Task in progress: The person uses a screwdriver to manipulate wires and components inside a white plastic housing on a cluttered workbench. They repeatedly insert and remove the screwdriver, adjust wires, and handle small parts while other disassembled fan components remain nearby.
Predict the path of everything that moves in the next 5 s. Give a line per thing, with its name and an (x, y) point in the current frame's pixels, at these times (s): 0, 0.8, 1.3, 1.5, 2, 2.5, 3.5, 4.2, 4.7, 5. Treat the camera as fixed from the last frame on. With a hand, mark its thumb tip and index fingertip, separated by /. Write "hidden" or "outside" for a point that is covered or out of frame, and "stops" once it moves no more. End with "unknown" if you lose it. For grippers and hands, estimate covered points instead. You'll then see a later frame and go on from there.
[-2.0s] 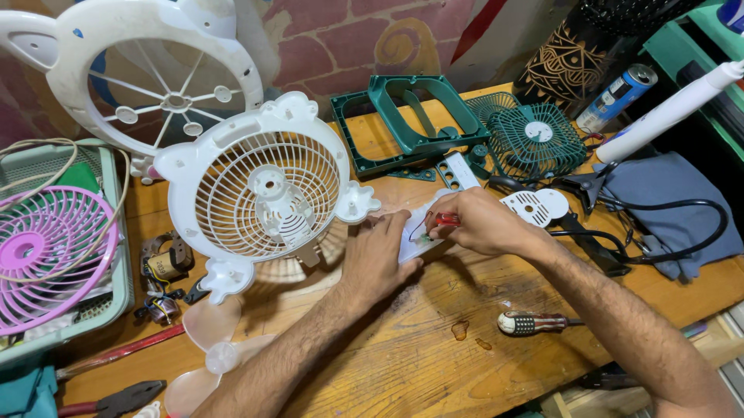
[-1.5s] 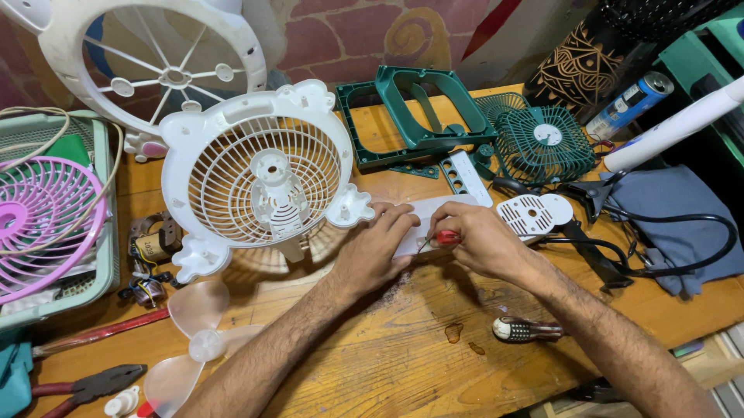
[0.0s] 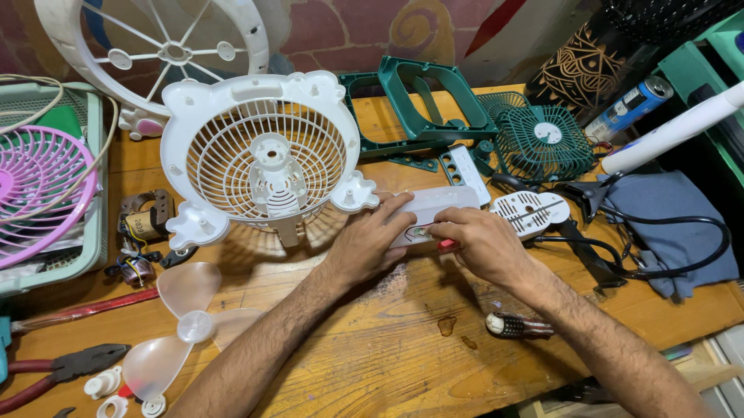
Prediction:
long red-handled screwdriver: (442, 242) (480, 237) (502, 259) (504, 261) (495, 255) (487, 268) (467, 272) stops
left hand: (404, 255)/(411, 220) (406, 251)/(412, 228) (410, 253)/(410, 227) (407, 254)/(411, 226) (405, 257)/(411, 229) (407, 256)/(410, 230) (406, 255)/(408, 230) (403, 246)/(399, 243) stops
right hand: (441, 247)/(431, 229) (453, 247)/(438, 234) (454, 290)/(448, 272) (456, 297)/(448, 278) (448, 296)/(442, 276) (449, 289)/(443, 269) (448, 257)/(441, 236) (449, 255)/(437, 238) (450, 258)/(436, 238) (452, 261)/(439, 235)

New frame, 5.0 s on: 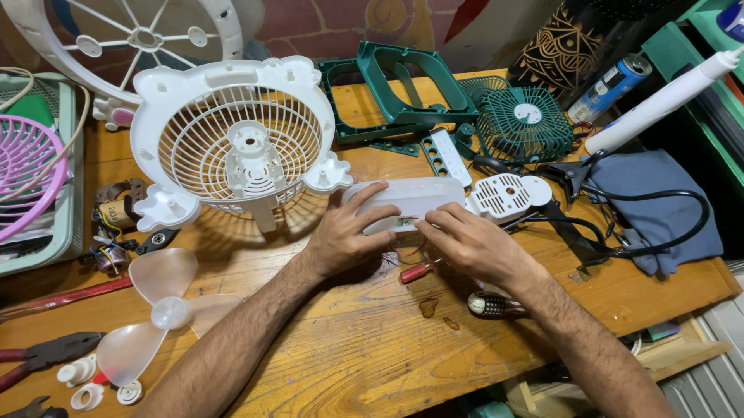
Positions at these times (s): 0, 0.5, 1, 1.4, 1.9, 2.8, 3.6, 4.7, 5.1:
white translucent plastic housing with red wire: (407, 204) (406, 200) (400, 201) (400, 202) (399, 201) (394, 201) stops
right hand: (436, 244)/(422, 219) (417, 228)/(409, 213) (414, 233)/(404, 221) (413, 229)/(404, 221) (408, 234)/(398, 217) (408, 229)/(403, 218) (403, 230)/(397, 218) (404, 226)/(394, 217) (408, 226)/(394, 217)

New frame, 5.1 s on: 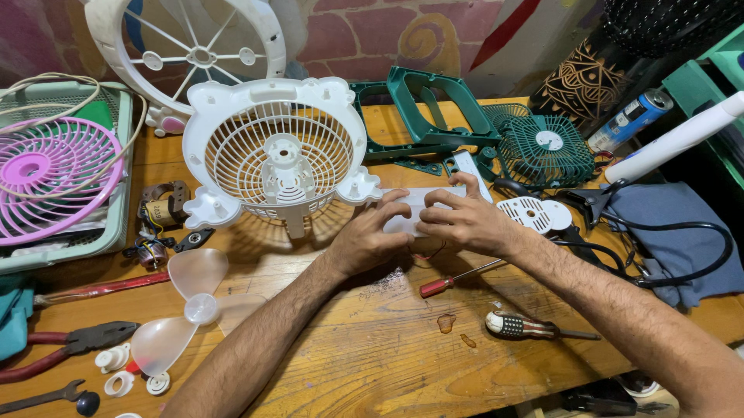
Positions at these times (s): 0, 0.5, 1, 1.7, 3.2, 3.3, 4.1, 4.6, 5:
white translucent plastic housing with red wire: (416, 211) (424, 211) (426, 212) (431, 207) stops
long red-handled screwdriver: (473, 272) (473, 272) (480, 273) (613, 162) (525, 183) (526, 182) (523, 186) (513, 208) (516, 222)
right hand: (432, 237)/(419, 227) (448, 260)/(440, 242) (456, 286)/(438, 274) (626, 143)/(637, 114) (538, 164)/(553, 145) (539, 164)/(555, 144) (529, 173)/(547, 150) (497, 205)/(541, 162) (506, 199)/(535, 165)

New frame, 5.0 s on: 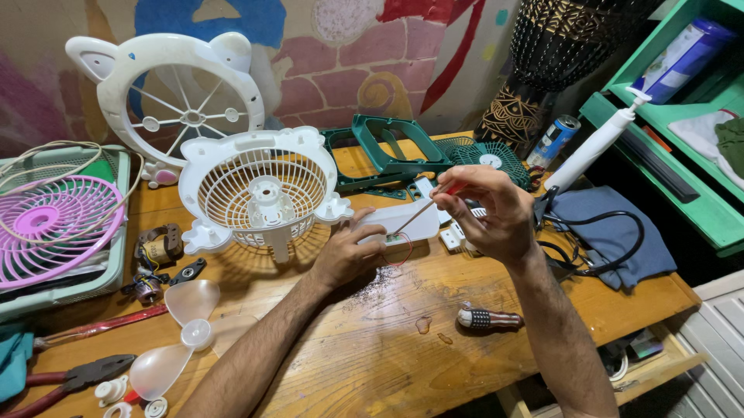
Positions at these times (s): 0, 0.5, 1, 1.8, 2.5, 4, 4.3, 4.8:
long red-handled screwdriver: (430, 203) (411, 215) (410, 216) (413, 214) (416, 209) (421, 221) (434, 232) (424, 244)
right hand: (442, 201)/(455, 171) (419, 212)/(414, 184) (414, 208)/(411, 181) (426, 195)/(405, 183) (416, 203)/(409, 164) (429, 218)/(417, 204) (450, 231)/(435, 221) (425, 246)/(436, 232)

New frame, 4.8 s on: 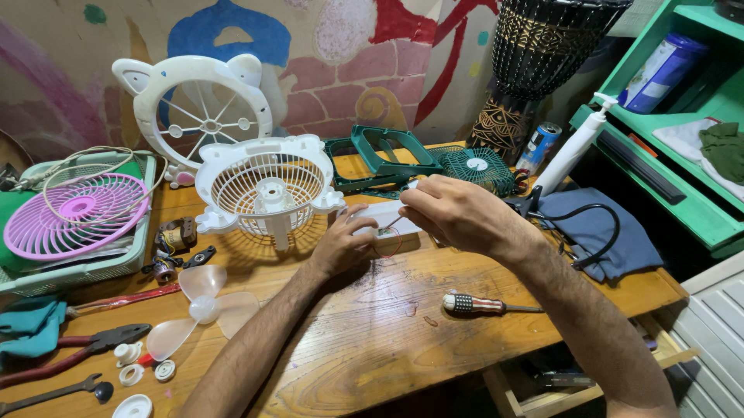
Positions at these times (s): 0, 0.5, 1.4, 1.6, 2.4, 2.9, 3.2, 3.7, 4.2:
white translucent plastic housing with red wire: (386, 221) (386, 222) (384, 224) (383, 224) (390, 220) (405, 216) (413, 203) (379, 180) (290, 185)
long red-handled screwdriver: (402, 217) (405, 215) (401, 224) (403, 224) (411, 233) (495, 187) (466, 158) (413, 150) (342, 135)
left hand: (374, 246)/(372, 242) (375, 254)/(370, 243) (371, 247)/(373, 242) (374, 250)/(371, 244) (378, 251)/(372, 245) (388, 245)/(390, 231) (405, 236)/(402, 217) (373, 225)/(366, 198) (295, 230)/(268, 201)
right hand: (403, 218)/(412, 206) (408, 224)/(424, 212) (393, 225)/(420, 218) (391, 227)/(418, 220) (397, 241)/(426, 240) (530, 189)/(528, 184) (501, 198)/(487, 195) (423, 187)/(414, 187) (321, 190)/(338, 185)

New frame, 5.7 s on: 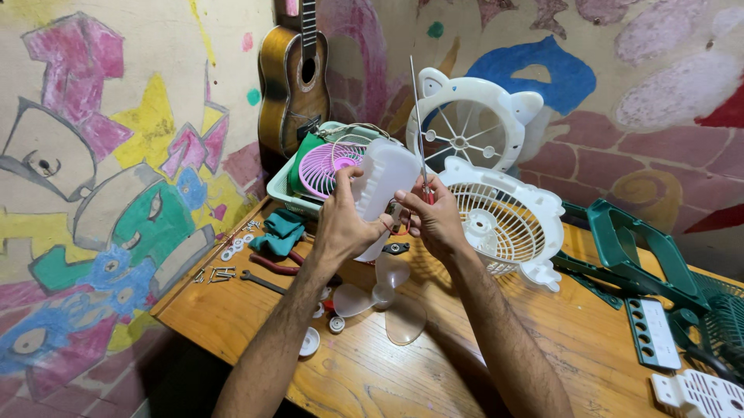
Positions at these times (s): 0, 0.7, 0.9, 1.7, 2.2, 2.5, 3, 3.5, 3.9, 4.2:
white translucent plastic housing with red wire: (381, 195) (283, 170) (261, 171) (240, 178) (242, 176) (242, 176) (242, 174) (251, 177) (243, 179) (250, 179)
long red-handled screwdriver: (421, 139) (370, 185) (362, 202) (339, 203) (341, 201) (341, 203) (338, 199) (350, 206) (337, 199) (340, 205)
left hand: (387, 219)/(356, 170) (311, 188)/(255, 161) (291, 185)/(242, 171) (270, 188)/(215, 177) (272, 188)/(214, 174) (274, 188)/(215, 171) (272, 186)/(216, 168) (279, 195)/(226, 170) (272, 190)/(221, 170) (279, 195)/(230, 171)
right hand: (400, 194)/(414, 187) (399, 218)/(394, 199) (397, 223)/(389, 209) (376, 218)/(365, 207) (376, 216)/(365, 202) (378, 216)/(366, 204) (382, 219)/(359, 200) (385, 222)/(387, 208) (391, 223)/(368, 201) (378, 228)/(369, 211)

